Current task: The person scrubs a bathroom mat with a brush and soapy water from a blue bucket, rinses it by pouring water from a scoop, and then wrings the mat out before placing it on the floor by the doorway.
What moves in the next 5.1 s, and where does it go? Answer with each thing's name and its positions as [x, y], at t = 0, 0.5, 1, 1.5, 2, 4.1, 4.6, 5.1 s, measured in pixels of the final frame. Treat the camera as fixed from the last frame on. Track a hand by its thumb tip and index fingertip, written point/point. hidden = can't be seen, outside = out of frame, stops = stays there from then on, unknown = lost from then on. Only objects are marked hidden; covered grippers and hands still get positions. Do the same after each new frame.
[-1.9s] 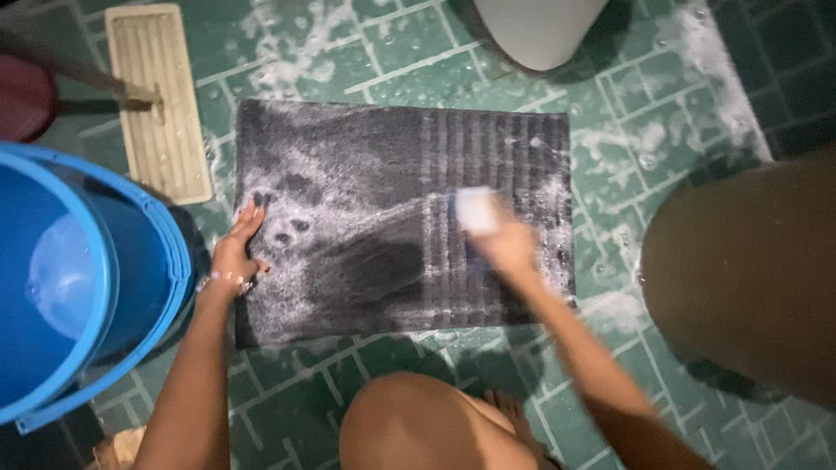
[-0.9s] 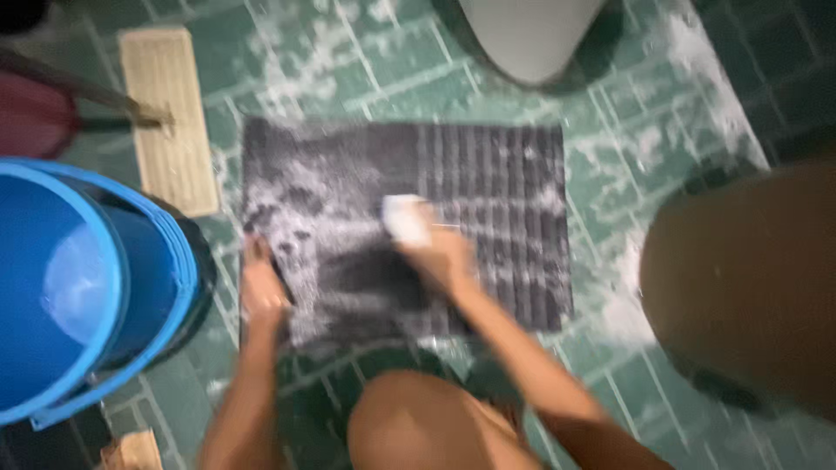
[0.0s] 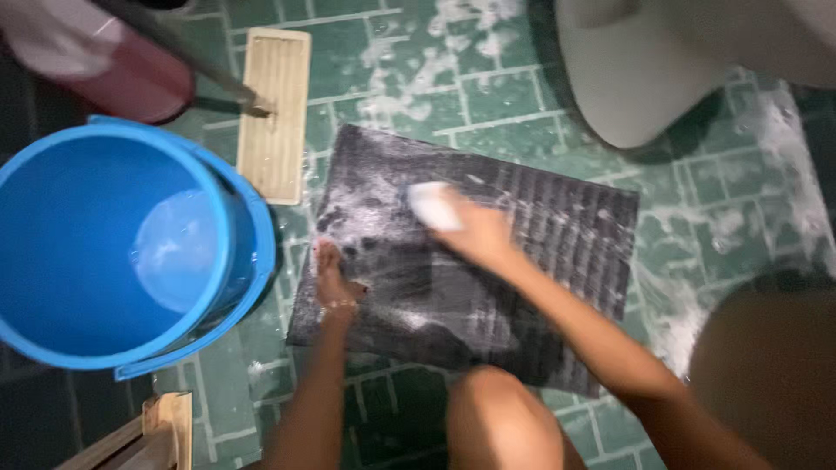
white scrub brush with blue bristles: [434, 206] [340, 174] [367, 139] [511, 172] [558, 226] [485, 360] [448, 279] [507, 315]
left hand: [358, 284]/[332, 246] [356, 273]/[319, 242] [362, 278]/[325, 245] [372, 293]/[338, 251] [357, 298]/[325, 255] [321, 259]/[331, 230] [334, 298]/[305, 242] [366, 317]/[311, 257]
right hand: [436, 235]/[447, 193] [339, 185]/[349, 183] [377, 162]/[369, 118] [510, 180]/[515, 180] [546, 236]/[567, 205] [489, 393]/[492, 362] [441, 304]/[460, 271] [498, 330]/[508, 304]

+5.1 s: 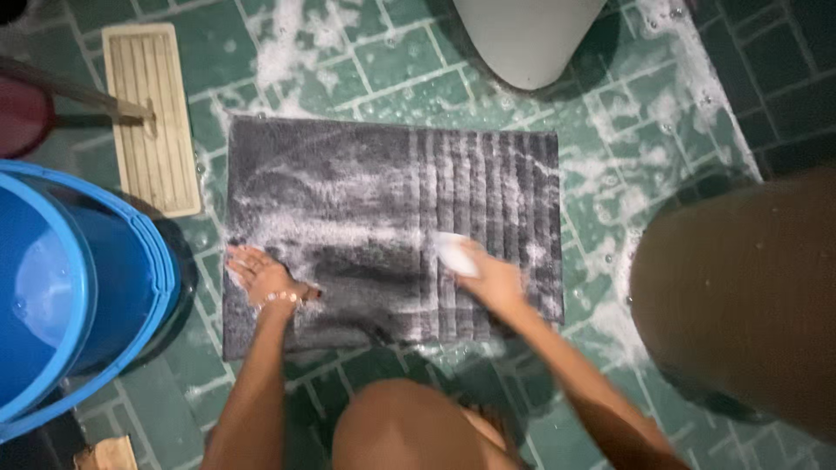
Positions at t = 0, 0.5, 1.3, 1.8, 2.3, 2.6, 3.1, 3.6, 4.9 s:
white scrub brush with blue bristles: [456, 256] [394, 171] [271, 245] [314, 254] [320, 251] [370, 32] [417, 52] [365, 105] [412, 190]
left hand: [320, 293]/[243, 248] [336, 272]/[247, 282] [359, 272]/[276, 289] [357, 261]/[268, 278] [358, 275]/[270, 293] [353, 275]/[264, 291] [340, 268]/[246, 287] [335, 225]/[306, 189] [330, 221]/[308, 186]
right hand: [451, 272]/[454, 245] [399, 204]/[391, 163] [276, 237]/[284, 225] [331, 255]/[288, 247] [320, 260]/[305, 259] [376, 78]/[371, 35] [425, 81]/[413, 39] [364, 132]/[373, 112] [415, 205]/[421, 183]

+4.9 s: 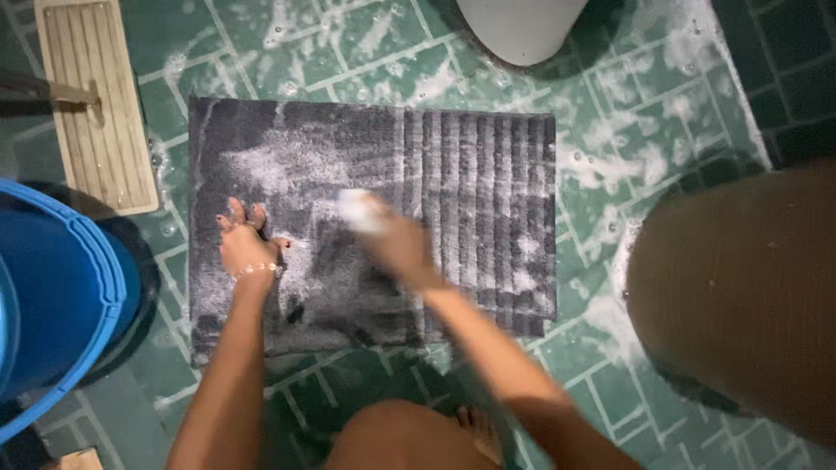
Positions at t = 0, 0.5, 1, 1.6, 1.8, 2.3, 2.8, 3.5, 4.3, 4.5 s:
white scrub brush with blue bristles: [362, 211] [306, 291] [487, 278] [236, 239] [216, 53] [291, 42] [373, 58] [435, 67] [480, 214] [519, 307]
left hand: [283, 244]/[258, 209] [273, 209]/[297, 187] [244, 226]/[238, 184] [332, 281]/[241, 308] [336, 282]/[247, 309] [334, 278]/[246, 309] [337, 282]/[247, 311] [333, 288]/[239, 314] [313, 294]/[217, 312] [315, 311]/[217, 292]
right hand: [364, 228]/[373, 203] [316, 301]/[310, 283] [479, 291]/[496, 256] [277, 244]/[248, 212] [226, 78]/[199, 24] [301, 78]/[281, 26] [383, 81]/[367, 35] [445, 101]/[433, 60] [484, 238]/[486, 205] [517, 327]/[521, 293]

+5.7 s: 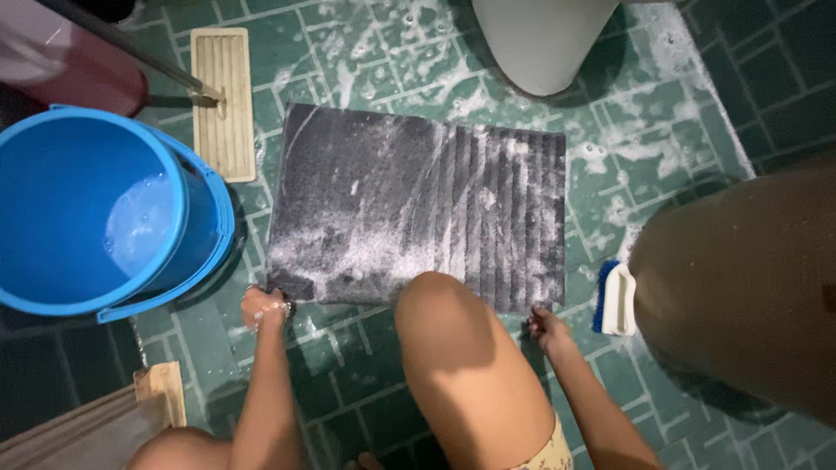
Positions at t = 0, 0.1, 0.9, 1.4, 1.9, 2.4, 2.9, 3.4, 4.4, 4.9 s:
gray bath mat with beige backing: [421, 211] [422, 213] [425, 268] [398, 205] stops
white scrub brush with blue bristles: [615, 298] [615, 298] [615, 298] [615, 298] [602, 299] [361, 191] [344, 231] [317, 274] [301, 225] [283, 200]
left hand: [279, 289]/[263, 292] [281, 282]/[270, 284] [83, 165]/[94, 180] [265, 181]/[251, 185] [295, 269]/[279, 266] [322, 266]/[312, 257] [318, 298]/[312, 294] [315, 300]/[312, 292] [318, 303]/[318, 296] [308, 308]/[311, 296]
right hand: [528, 296]/[527, 300] [531, 289]/[533, 294] [760, 213]/[755, 223] [581, 238]/[586, 237] [604, 300]/[618, 301] [371, 210]/[372, 170] [365, 237]/[371, 223] [350, 231]/[351, 230] [331, 210]/[332, 203] [309, 192]/[315, 175]

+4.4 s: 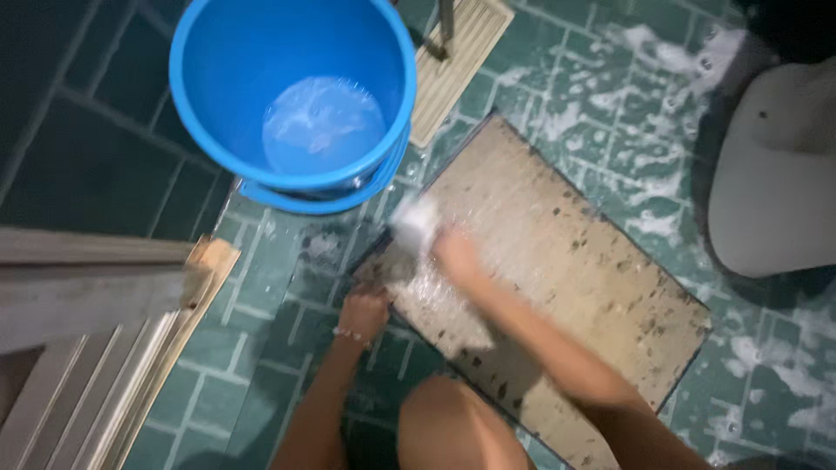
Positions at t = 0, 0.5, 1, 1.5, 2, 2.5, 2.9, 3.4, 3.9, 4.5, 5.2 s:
white scrub brush with blue bristles: [415, 225] [427, 198] [417, 206] [430, 188] [633, 257] [591, 199] [543, 149] [668, 313] [596, 259] [534, 247] [504, 288]
left hand: [383, 306]/[386, 299] [373, 306]/[382, 297] [389, 297]/[390, 290] [377, 280]/[373, 276] [372, 269]/[371, 265] [372, 275]/[367, 272] [385, 283]/[382, 276] [387, 280]/[383, 277] [383, 239]/[386, 234] [437, 238]/[451, 213] [435, 227]/[444, 202]
right hand: [450, 231]/[453, 224] [451, 207]/[466, 197] [430, 232]/[444, 216] [422, 215]/[446, 187] [591, 251]/[615, 263] [550, 208]/[576, 204] [504, 163]/[528, 160] [625, 290]/[649, 304] [556, 267]/[575, 270] [507, 261]/[523, 257] [481, 308]/[482, 307]

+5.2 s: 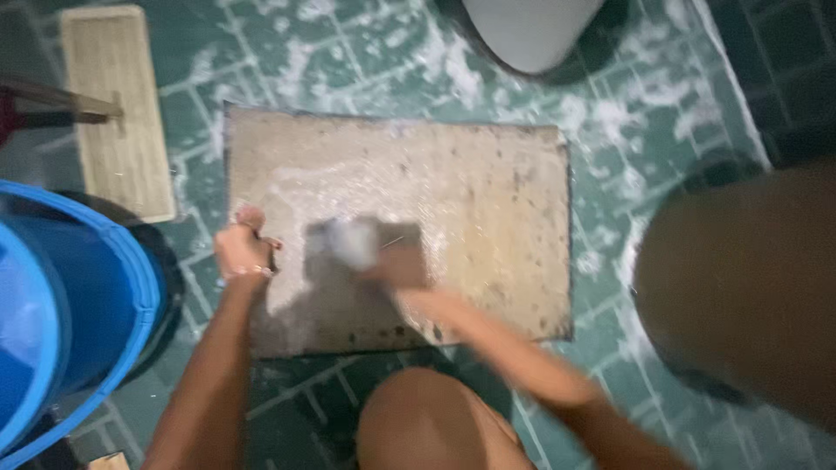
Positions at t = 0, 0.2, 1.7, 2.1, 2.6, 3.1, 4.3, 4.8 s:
white scrub brush with blue bristles: [353, 244] [558, 187] [310, 203] [549, 219] [391, 299] [420, 305] [429, 156] [509, 199]
left hand: [271, 243]/[255, 217] [265, 241]/[254, 217] [247, 175]/[244, 165] [238, 173]/[236, 166] [211, 192]/[211, 179] [261, 240]/[263, 207] [422, 295]/[422, 289] [409, 307]/[414, 291]
right hand: [362, 270]/[368, 266] [540, 202]/[584, 188] [319, 233]/[343, 210] [512, 226]/[539, 233] [392, 330]/[402, 330] [412, 326]/[447, 315] [426, 187]/[450, 172] [514, 226]/[534, 206]

